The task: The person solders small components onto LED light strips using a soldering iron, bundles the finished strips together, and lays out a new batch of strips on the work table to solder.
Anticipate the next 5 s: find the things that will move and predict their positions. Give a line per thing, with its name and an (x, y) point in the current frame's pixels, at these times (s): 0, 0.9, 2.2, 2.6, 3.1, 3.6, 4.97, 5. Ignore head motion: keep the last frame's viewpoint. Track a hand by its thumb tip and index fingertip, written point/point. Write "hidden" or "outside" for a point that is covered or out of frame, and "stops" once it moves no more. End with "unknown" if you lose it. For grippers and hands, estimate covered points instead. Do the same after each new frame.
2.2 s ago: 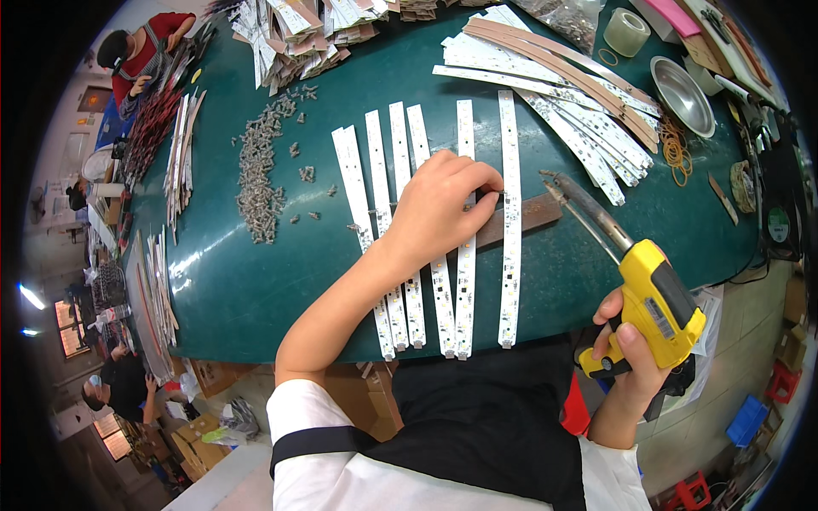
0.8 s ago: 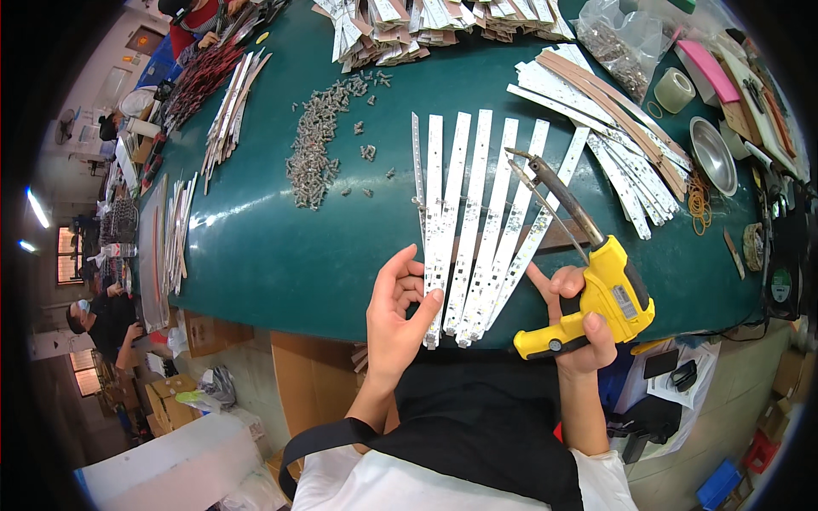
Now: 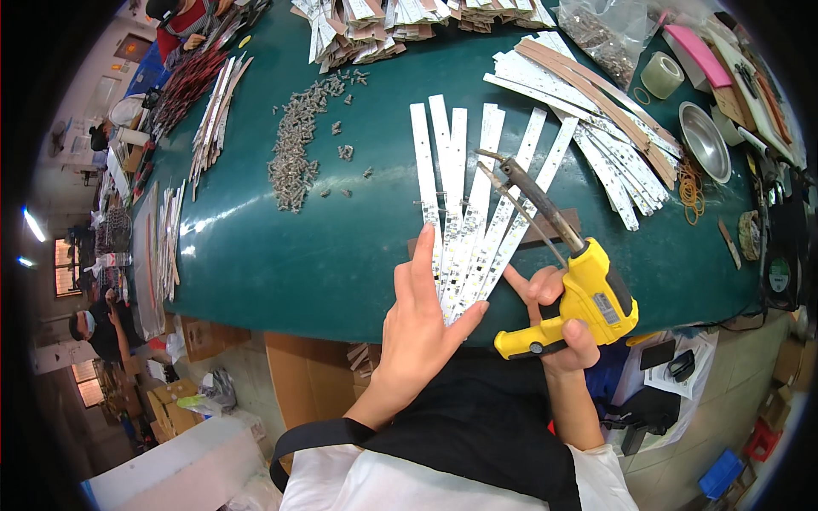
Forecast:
yellow soldering gun: (589, 284) (700, 281) (706, 286) (708, 292) (709, 292) (710, 299) (711, 289) (711, 289)
bunch of soldered white LED strips: (473, 215) (186, 202) (217, 235) stops
bunch of three LED strips: (601, 97) (601, 97) (601, 97) (610, 120) (597, 97) (533, 169) (459, 224) (460, 224)
left hand: (471, 309)/(419, 234) (210, 271)/(183, 247) (416, 152)/(433, 123) (595, 119)/(616, 98) (589, 107)/(598, 93) (520, 130)/(549, 130) (428, 192)/(441, 150) (434, 189)/(443, 147)
right hand: (576, 331)/(554, 277) (683, 304)/(685, 266) (701, 315)/(703, 275) (701, 319)/(699, 290) (699, 322)/(703, 282) (701, 325)/(707, 295) (703, 318)/(709, 257) (703, 318)/(709, 257)

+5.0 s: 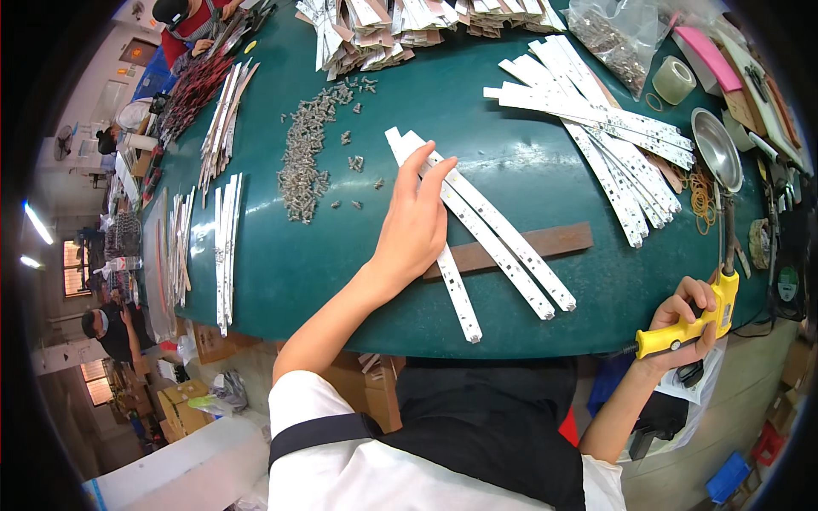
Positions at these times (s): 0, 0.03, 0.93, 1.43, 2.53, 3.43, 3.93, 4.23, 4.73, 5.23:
yellow soldering gun: (720, 300) (719, 300) (717, 303) (718, 306) (715, 300) (667, 322) (638, 354) (656, 345) (670, 325) (695, 346)
bunch of three LED strips: (470, 236) (471, 236) (443, 231) stops
bunch of four LED strips: (594, 115) (594, 115) (594, 115) (597, 119) (524, 221) (519, 224) stops
left hand: (439, 203)/(452, 161) (446, 201)/(454, 158) (478, 254)/(498, 210) (542, 113)/(554, 99) (480, 178)/(526, 178) (479, 231)/(501, 223) (499, 250)/(525, 234) (517, 249)/(540, 210) (504, 254)/(533, 219) (527, 229)/(548, 195)
right hand: (711, 330)/(719, 268) (711, 330)/(719, 268) (710, 331)/(718, 289) (710, 334)/(713, 304) (707, 332)/(709, 293) (644, 368)/(656, 295) (613, 401)/(630, 306) (631, 388)/(647, 317) (645, 364)/(656, 299) (670, 382)/(688, 320)

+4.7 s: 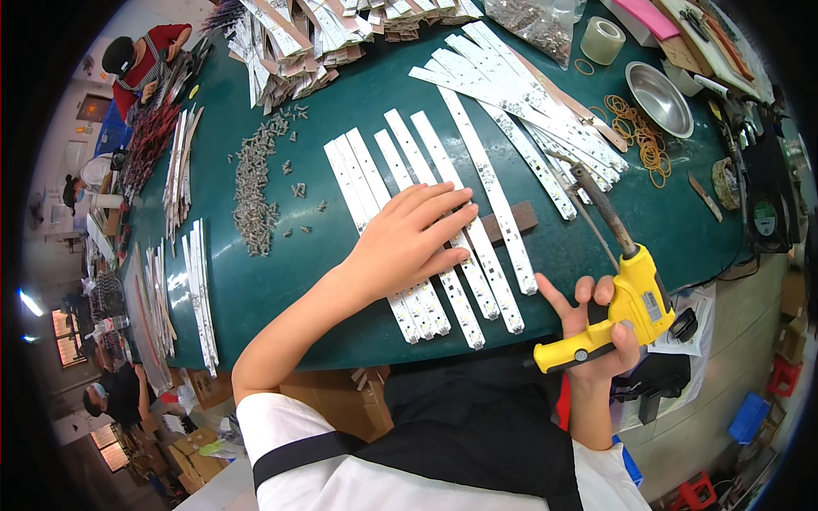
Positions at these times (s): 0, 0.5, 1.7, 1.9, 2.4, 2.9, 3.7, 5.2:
yellow soldering gun: (636, 287) (671, 303) (682, 272) (681, 262) (580, 208) (553, 294) (654, 305) (563, 303)
bunch of four LED strips: (463, 220) (460, 219) (442, 227) (442, 227) (442, 227) (442, 227) (439, 219) (435, 220)
white LED strip: (529, 151) (529, 151) (494, 208) (492, 207) (465, 201) stops
white LED strip: hidden hidden hidden (522, 121) (500, 131) (500, 185) stops
left hand: (453, 250)/(473, 210) (470, 221)/(484, 183) (481, 211)/(499, 194) (467, 204)/(491, 168) (450, 241)/(449, 177) (445, 208)/(444, 156) (459, 235)/(456, 180) (417, 278)/(413, 222)
right hand: (617, 332)/(617, 265) (650, 346)/(658, 279) (672, 302)/(677, 251) (635, 280)/(696, 222) (574, 233)/(598, 167) (566, 306)/(564, 262) (610, 328)/(667, 258) (543, 362)/(533, 302)

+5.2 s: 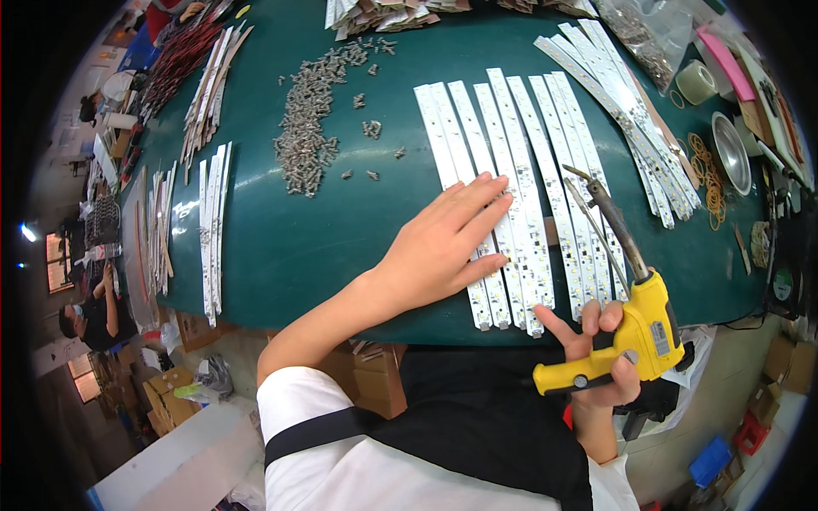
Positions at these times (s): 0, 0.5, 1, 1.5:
yellow soldering gun: (645, 317) (641, 330) (654, 332) (658, 326)
left hand: (495, 257)/(508, 197) (493, 256)/(510, 216) (375, 150)/(368, 141) (330, 116)/(336, 109)
right hand: (617, 368)/(618, 309) (613, 380)/(619, 298) (617, 386)/(653, 279) (622, 374)/(650, 272)

